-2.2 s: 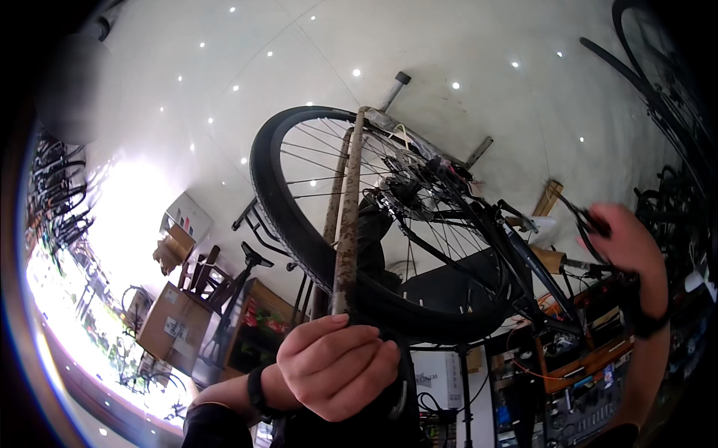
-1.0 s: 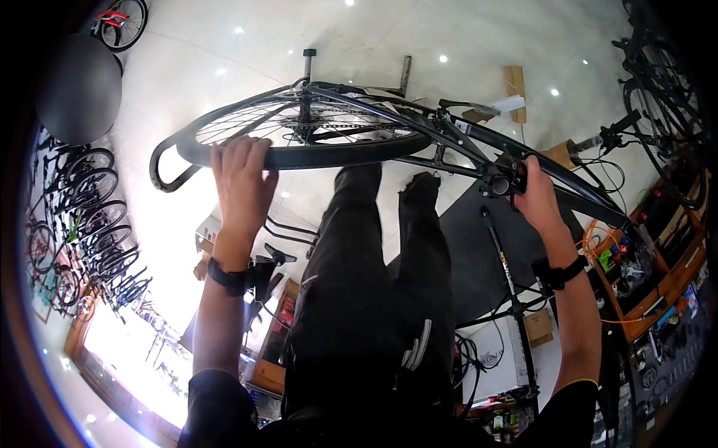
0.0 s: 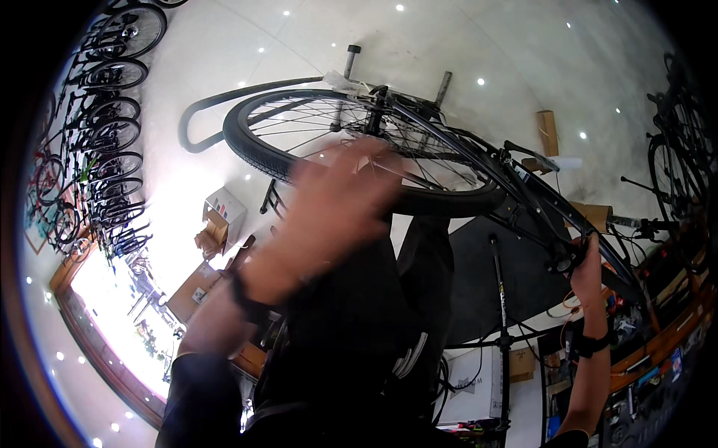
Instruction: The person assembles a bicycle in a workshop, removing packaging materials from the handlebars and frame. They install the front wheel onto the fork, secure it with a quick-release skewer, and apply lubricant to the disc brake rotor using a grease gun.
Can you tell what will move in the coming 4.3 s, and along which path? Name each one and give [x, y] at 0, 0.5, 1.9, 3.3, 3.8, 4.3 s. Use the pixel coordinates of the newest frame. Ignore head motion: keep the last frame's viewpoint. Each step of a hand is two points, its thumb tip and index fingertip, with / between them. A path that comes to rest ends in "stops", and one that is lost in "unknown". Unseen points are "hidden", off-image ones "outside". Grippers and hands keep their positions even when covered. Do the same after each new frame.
black bicycle without front wheel: [494, 179] [515, 195] [468, 180] [373, 140] [442, 160] [415, 146]
black-handled scissors: [579, 252] [582, 262] hidden [532, 228] [529, 225] [505, 202]
cardboard and foam wrap with zip tie: [340, 82] [319, 85] [240, 102] [322, 151] [384, 171] [391, 173]
left hand: [372, 224]/[395, 172] [313, 218]/[332, 195] [357, 195]/[368, 171] [334, 177]/[312, 150] [371, 189]/[321, 150] [389, 187]/[357, 151]
right hand: [564, 261]/[578, 243] [573, 267]/[586, 250] [602, 235]/[582, 246] [508, 234]/[528, 215] [515, 239]/[531, 215] [479, 229]/[506, 203]

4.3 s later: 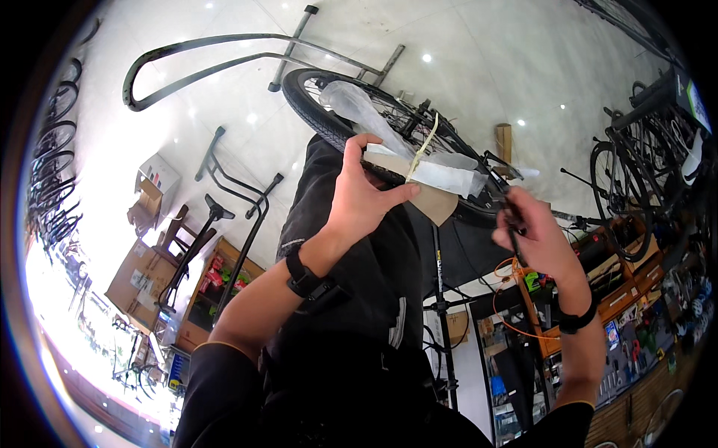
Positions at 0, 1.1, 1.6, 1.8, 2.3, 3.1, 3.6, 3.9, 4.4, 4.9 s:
black-handled scissors: [508, 215] [460, 205] [439, 199] [439, 201] [485, 211] [489, 220] [487, 214] [487, 213] [470, 213] [434, 207]
cardboard and foam wrap with zip tie: [417, 174] [419, 167] [418, 167] [419, 168] [425, 172] [433, 175] [356, 226] [235, 207] [149, 178] [183, 143]
left hand: [416, 187]/[383, 145] [412, 175]/[387, 152] [403, 170]/[381, 156] [403, 169]/[381, 154] [393, 170]/[377, 153] [382, 189]/[379, 180] [309, 266]/[311, 263] [206, 251]/[205, 249] [111, 160]/[110, 133] [163, 107]/[160, 104]
right hand: [487, 232]/[507, 215] [459, 215]/[479, 237] [433, 197]/[455, 235] [433, 205]/[458, 239] [459, 221]/[489, 186] [478, 226]/[494, 213] [476, 224]/[494, 209] [474, 224]/[493, 207] [459, 226]/[467, 206] [422, 218]/[432, 194]

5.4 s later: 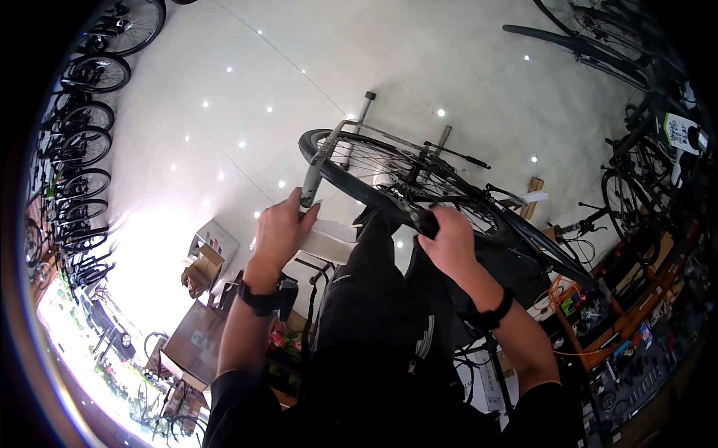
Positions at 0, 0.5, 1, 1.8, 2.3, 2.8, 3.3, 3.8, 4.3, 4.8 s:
black bicycle without front wheel: [471, 199] [459, 190] [466, 189] [480, 203] stops
grey metal bike stand: [339, 137] [352, 143] stops
black-handled scissors: [425, 222] [383, 170] [418, 176] [391, 273] [193, 268] [158, 211] [289, 212] [239, 184] [229, 175] [448, 173]
cardboard and foam wrap with zip tie: [325, 241] [251, 311] [178, 284] hidden hidden hidden hidden hidden hidden hidden
white protective sleeve: [534, 197] [534, 197] [534, 197] [534, 197] [534, 197] [534, 197] [534, 197] [534, 197] [564, 192] [512, 158]
left hand: [317, 209]/[302, 197] [228, 299]/[227, 297] [160, 281]/[164, 281] unknown
right hand: [422, 234]/[429, 215] [385, 185]/[396, 169] [408, 180]/[424, 172] [399, 261]/[387, 259] [203, 270]/[198, 266] [166, 204]/[161, 203] [297, 196]/[268, 204] [241, 166]/[231, 170] [238, 162]/[223, 168] [478, 132]/[449, 159]

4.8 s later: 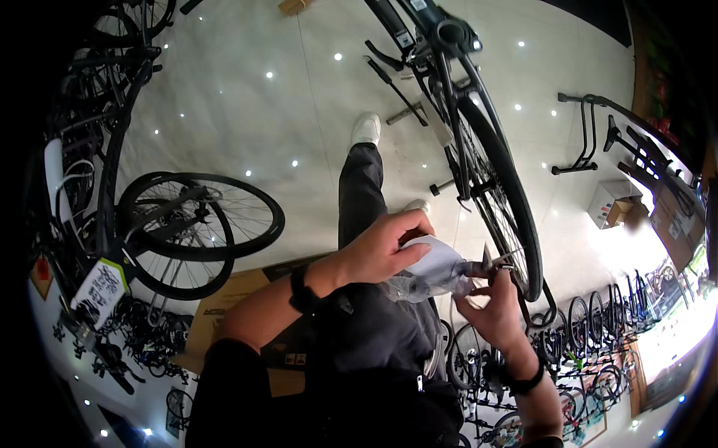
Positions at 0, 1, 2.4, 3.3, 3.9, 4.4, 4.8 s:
black-handled scissors: [491, 267] hidden [521, 399] [620, 316] [674, 226] hidden hidden
white protective sleeve: [432, 269] [539, 346] [280, 426] hidden hidden hidden hidden
flat cardboard piece: [435, 121] hidden [301, 446] hidden hidden hidden hidden
left hand: [428, 249]/[430, 240] [421, 134]/[419, 135] [303, 413]/[303, 406] [526, 362]/[524, 349] [599, 268]/[594, 252] [599, 196]/[578, 183] [570, 101]/[559, 100]
right hand: [453, 307]/[477, 261] [542, 344]/[539, 342] [510, 398]/[507, 394] [614, 320]/[613, 315] [670, 236]/[669, 239] unknown

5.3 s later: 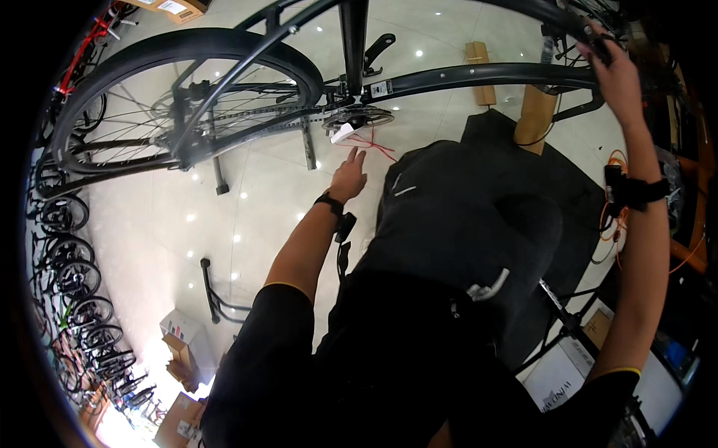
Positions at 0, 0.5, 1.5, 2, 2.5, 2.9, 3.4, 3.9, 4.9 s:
black bicycle without front wheel: [342, 73] [342, 73] [342, 73] [349, 70] [348, 64] [342, 65] [343, 72] [345, 67] [320, 84]
black-handled scissors: [595, 43] [610, 49] [607, 42] [599, 31] [587, 23] [596, 15] [602, 43] [586, 55] [647, 202]
red tie: [372, 146] [364, 220] [356, 147] [356, 147] [355, 157] [413, 144] [453, 177] hidden hidden
white protective sleeve: [342, 133] [342, 133] [345, 133] [350, 131] [348, 132] [378, 126] [456, 145] [393, 207] [190, 412]
grey cardboard strip: hidden hidden hidden hidden hidden hidden [403, 117] [419, 123] hidden
left hand: [365, 176]/[362, 155] [356, 218]/[347, 221] [354, 141]/[339, 136] [354, 138]/[343, 138] [355, 137]/[345, 138] [401, 123]/[405, 126] [469, 158]/[469, 160] [417, 143]/[405, 141] [239, 418]/[234, 418]
right hand: [588, 46]/[588, 23] [598, 50]/[599, 39] [597, 40]/[600, 28] [589, 31]/[592, 22] [574, 27]/[588, 26] [580, 24]/[594, 17] [582, 46]/[598, 43] [584, 45]/[595, 45] [630, 136]/[628, 116]

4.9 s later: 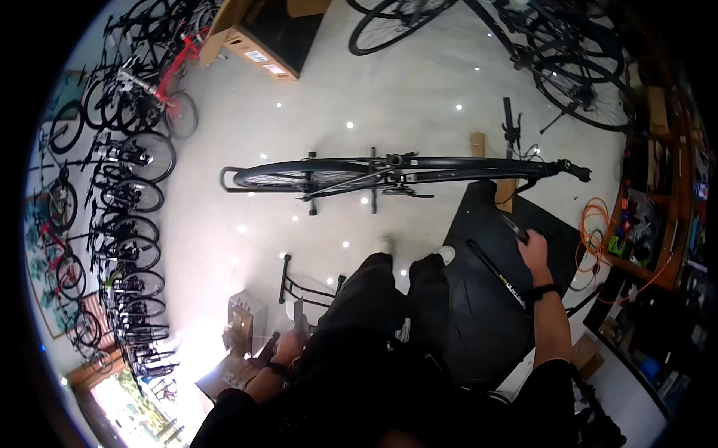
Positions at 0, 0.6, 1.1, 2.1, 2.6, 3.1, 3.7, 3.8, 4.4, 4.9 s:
black-handled scissors: [517, 230] [480, 293] [349, 210] [251, 230] [167, 269] [158, 245] [187, 299] [191, 311] [296, 419] hidden
red tie: hidden hidden hidden [155, 146] [217, 27] hidden hidden hidden hidden hidden
white protective sleeve: [300, 316] [231, 288] [188, 275] [148, 128] [217, 18] hidden hidden hidden hidden hidden
grey cardboard strip: hidden [232, 300] [191, 281] [148, 137] [211, 27] hidden hidden hidden hidden hidden
left hand: [314, 336]/[308, 340] [240, 315]/[240, 314] [197, 296]/[189, 288] [148, 141]/[152, 141] [212, 23]/[214, 28] [211, 115]/[216, 111] [211, 160]/[215, 155] [218, 169]/[222, 164] [333, 236]/[332, 230] [373, 247]/[369, 241]
right hand: [504, 201]/[506, 191] [479, 300]/[487, 299] [346, 216]/[355, 216] [247, 235]/[247, 241] [168, 270]/[166, 270] [157, 244]/[156, 242] [186, 301]/[187, 296] [192, 314]/[192, 307] [299, 424]/[299, 420] outside

